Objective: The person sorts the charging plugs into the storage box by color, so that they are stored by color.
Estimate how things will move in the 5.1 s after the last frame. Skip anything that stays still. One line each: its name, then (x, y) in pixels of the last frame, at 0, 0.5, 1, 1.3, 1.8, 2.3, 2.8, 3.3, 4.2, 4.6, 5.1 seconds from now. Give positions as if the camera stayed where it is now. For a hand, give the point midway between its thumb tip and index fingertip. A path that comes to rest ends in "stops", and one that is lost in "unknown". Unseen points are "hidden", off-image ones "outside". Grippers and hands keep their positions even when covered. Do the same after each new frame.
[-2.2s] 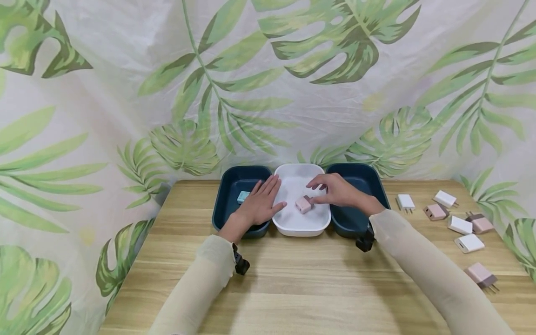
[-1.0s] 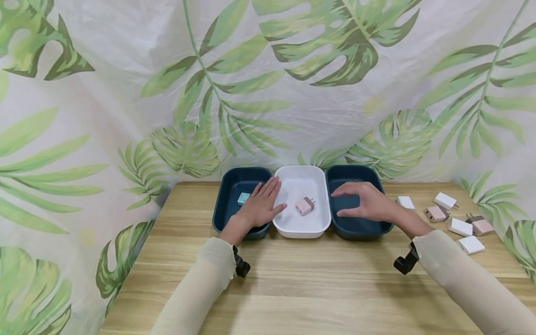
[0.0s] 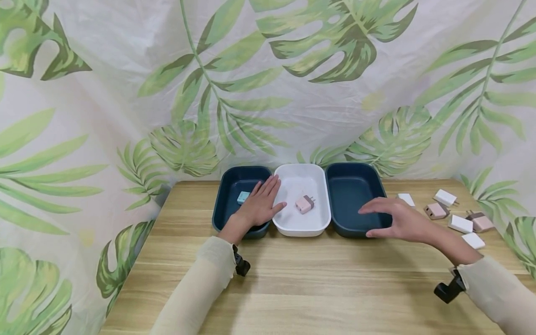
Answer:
right hand: (352, 224) (374, 231) (399, 238) (414, 243) (431, 251) (447, 256) (458, 266) (461, 272) (460, 272) (459, 271) (457, 267)

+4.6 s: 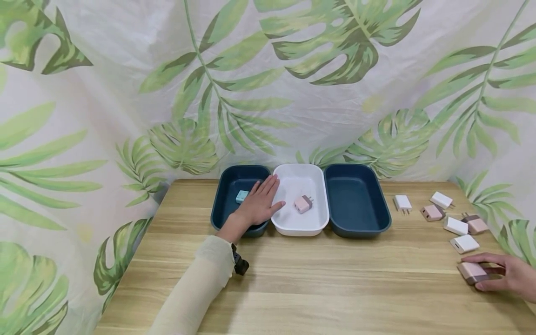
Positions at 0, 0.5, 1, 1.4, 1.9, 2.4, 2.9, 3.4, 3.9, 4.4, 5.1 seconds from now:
pink charging plug: (473, 273) (470, 268) (465, 261) (457, 252) (445, 243) (433, 236) (422, 233) (406, 228) (388, 223) (370, 216) (352, 210)
right hand: (454, 271) (452, 268) (446, 259) (439, 251) (427, 242) (414, 237) (404, 235) (389, 231) (371, 224) (354, 217) (336, 209)

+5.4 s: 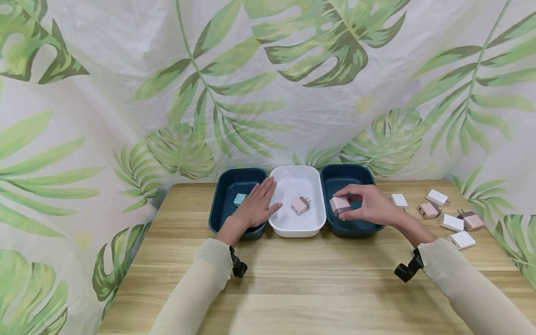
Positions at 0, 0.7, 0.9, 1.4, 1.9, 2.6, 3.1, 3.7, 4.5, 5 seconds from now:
pink charging plug: (340, 205) (326, 196) (322, 194) (314, 188) (306, 185) (298, 187) (294, 189) (290, 193) stops
right hand: (326, 207) (310, 198) (306, 195) (298, 189) (291, 186) (284, 187) (280, 189) (281, 187) (286, 190) (289, 192)

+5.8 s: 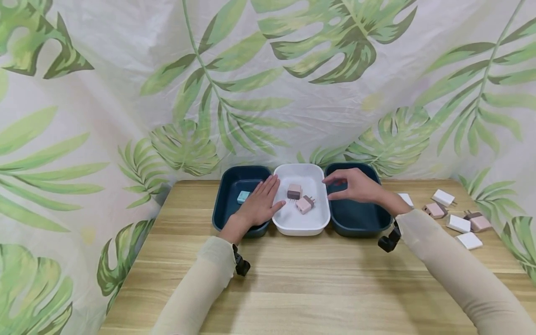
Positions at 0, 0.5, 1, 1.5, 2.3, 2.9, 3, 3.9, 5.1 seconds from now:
right hand: (315, 190) (330, 192) (344, 191) (360, 193) (391, 201) (407, 205) (409, 206) (415, 210) (411, 212)

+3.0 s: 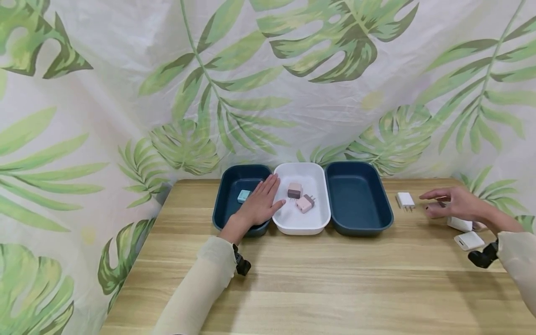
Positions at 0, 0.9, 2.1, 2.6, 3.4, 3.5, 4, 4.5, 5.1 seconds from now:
pink charging plug: (435, 210) (434, 209) (433, 210) (431, 207) (427, 198) (425, 198) (416, 195) (403, 194) (387, 195)
right hand: (411, 205) (416, 210) (412, 212) (411, 207) (408, 200) (406, 198) (396, 195) (383, 193) (368, 195)

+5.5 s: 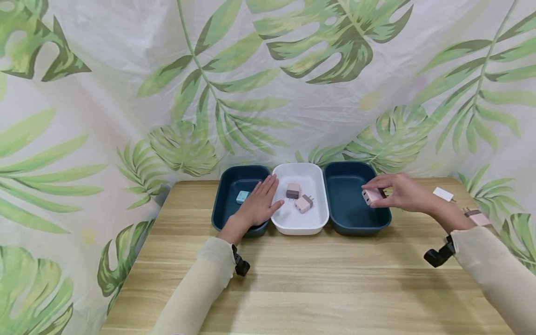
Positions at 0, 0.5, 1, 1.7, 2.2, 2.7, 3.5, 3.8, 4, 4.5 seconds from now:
pink charging plug: (374, 195) (361, 197) (348, 198) (329, 200) (319, 202) (312, 205) (308, 210) (305, 215) (302, 219) (302, 219)
right hand: (355, 197) (343, 197) (331, 199) (311, 203) (302, 204) (295, 205) (292, 210) stops

